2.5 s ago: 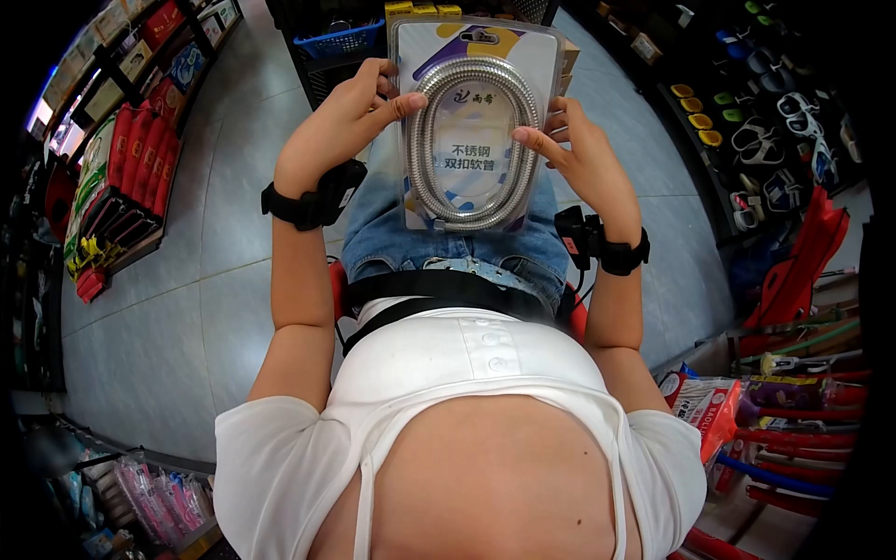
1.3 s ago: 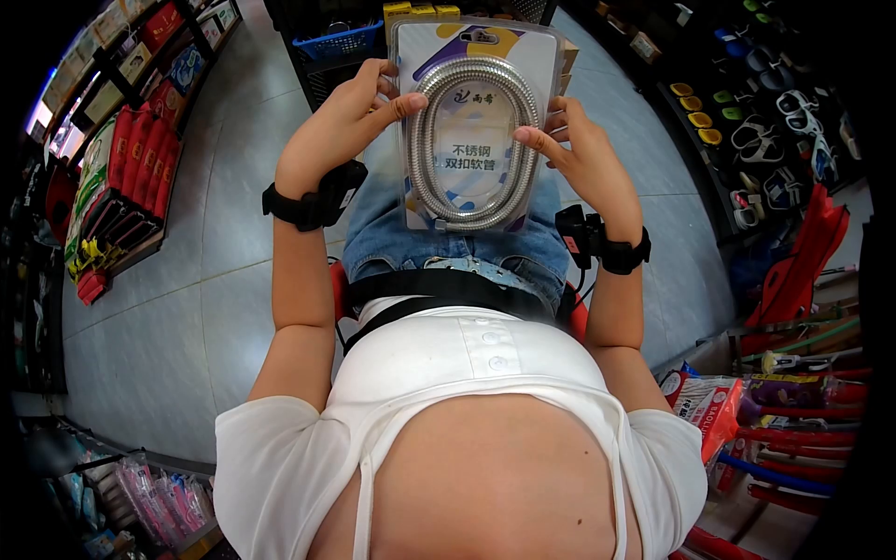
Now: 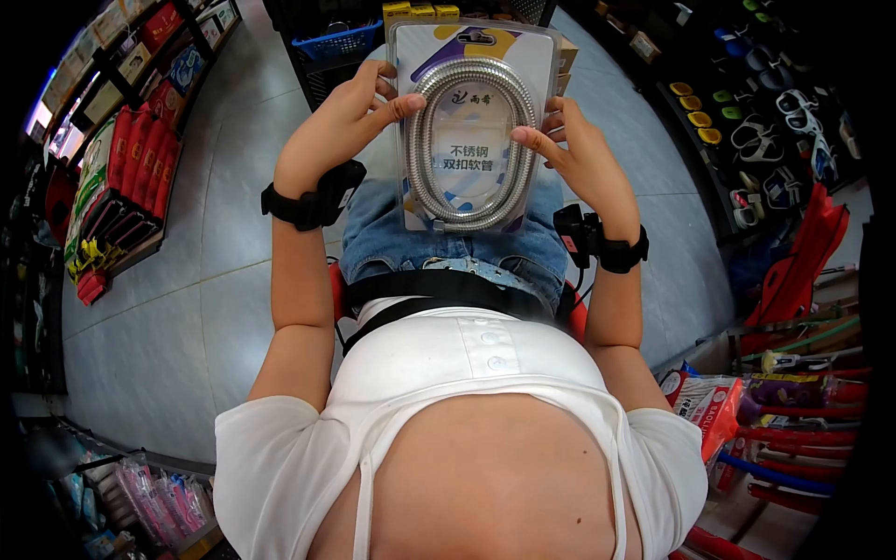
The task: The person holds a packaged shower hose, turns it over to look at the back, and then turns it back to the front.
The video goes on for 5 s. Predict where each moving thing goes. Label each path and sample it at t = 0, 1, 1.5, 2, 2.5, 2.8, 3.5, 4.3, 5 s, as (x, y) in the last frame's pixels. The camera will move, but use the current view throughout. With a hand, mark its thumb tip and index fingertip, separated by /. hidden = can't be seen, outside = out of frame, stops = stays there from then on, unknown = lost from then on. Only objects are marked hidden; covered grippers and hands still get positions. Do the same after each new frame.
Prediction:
packaged metal shower hose: (472, 129) (472, 128) (512, 108) (477, 118) (484, 120) (496, 116) (479, 115) stops
left hand: (424, 105)/(394, 79) (417, 88)/(414, 65) (461, 102)/(458, 51) (461, 128)/(428, 79) (442, 116)/(429, 81) (431, 97)/(431, 59) (381, 78)/(394, 67) stops
right hand: (512, 133)/(546, 112) (521, 139)/(539, 113) (537, 117)/(558, 98) (485, 154)/(469, 99) (582, 82)/(602, 69) (578, 87)/(580, 78) (566, 96)/(562, 85) (574, 110)/(559, 86) (576, 110)/(562, 88)

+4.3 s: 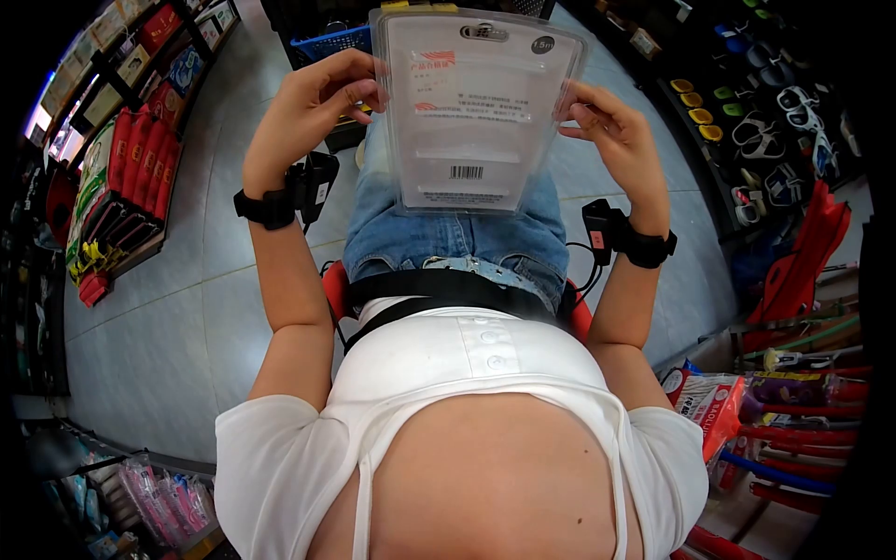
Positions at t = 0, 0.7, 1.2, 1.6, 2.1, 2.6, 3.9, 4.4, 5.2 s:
left hand: (372, 83)/(387, 74) (375, 80)/(388, 71) (374, 77)/(380, 69) (381, 82)/(380, 69) (379, 81)/(376, 72) (390, 82)/(383, 81) (389, 66)/(378, 63) (382, 58)/(380, 70) (373, 40)/(378, 74)

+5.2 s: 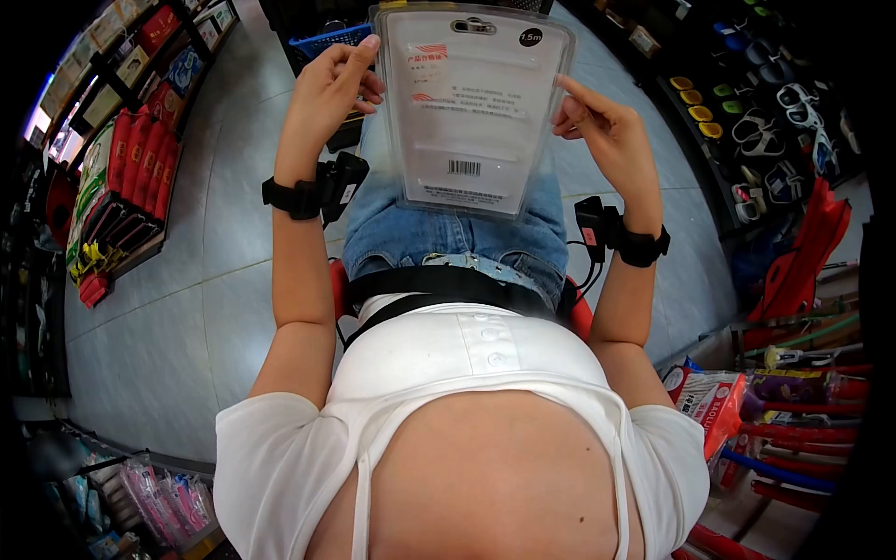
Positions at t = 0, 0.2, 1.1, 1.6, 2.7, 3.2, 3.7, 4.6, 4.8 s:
left hand: (371, 38)/(376, 72) (383, 48)/(387, 71) (389, 67)/(390, 70) (389, 76)/(391, 73) (390, 76)/(391, 77) (387, 78)/(390, 85) (389, 77)/(388, 88) (392, 82)/(388, 75) (386, 74)/(382, 61)
right hand: (566, 99)/(553, 78) (568, 100)/(553, 79) (563, 104)/(561, 105) (562, 103)/(560, 104) (561, 104)/(560, 106) (561, 104)/(556, 103) (554, 106)/(554, 107) (574, 94)/(572, 85) (578, 93)/(576, 83)

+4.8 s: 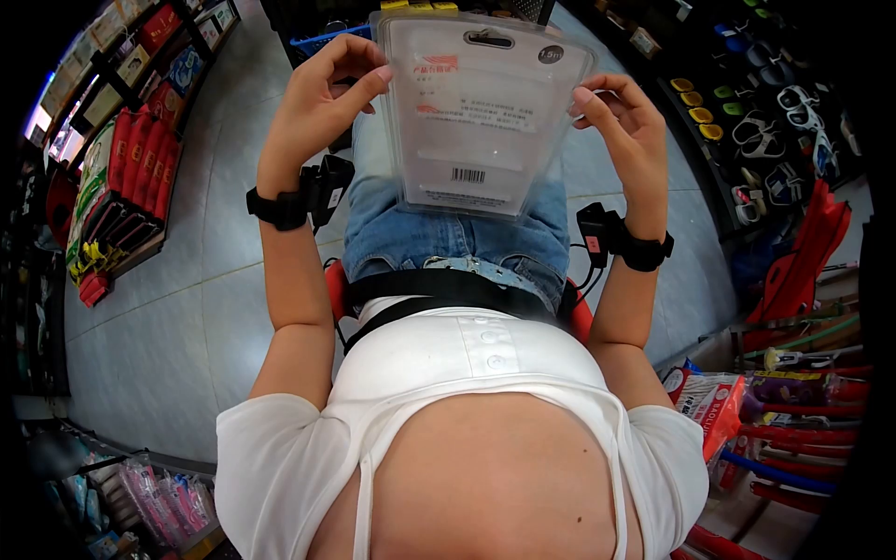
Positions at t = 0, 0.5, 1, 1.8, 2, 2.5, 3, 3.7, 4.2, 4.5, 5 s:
left hand: (387, 76)/(384, 63) (379, 71)/(379, 55) (393, 96)/(390, 90) (385, 169)/(392, 162) (384, 168)/(394, 165) (383, 172)/(393, 169) (400, 133)/(398, 128) (395, 96)/(394, 88) (390, 94)/(388, 89) stops
right hand: (580, 96)/(578, 86) (588, 106)/(592, 83) (571, 122)/(571, 115) (547, 174)/(548, 165) (547, 179)/(546, 169) (544, 194)/(543, 183) (544, 176)/(547, 167) (572, 126)/(566, 119) (580, 135)/(565, 117) (580, 135)/(564, 113) (560, 117)/(559, 106)

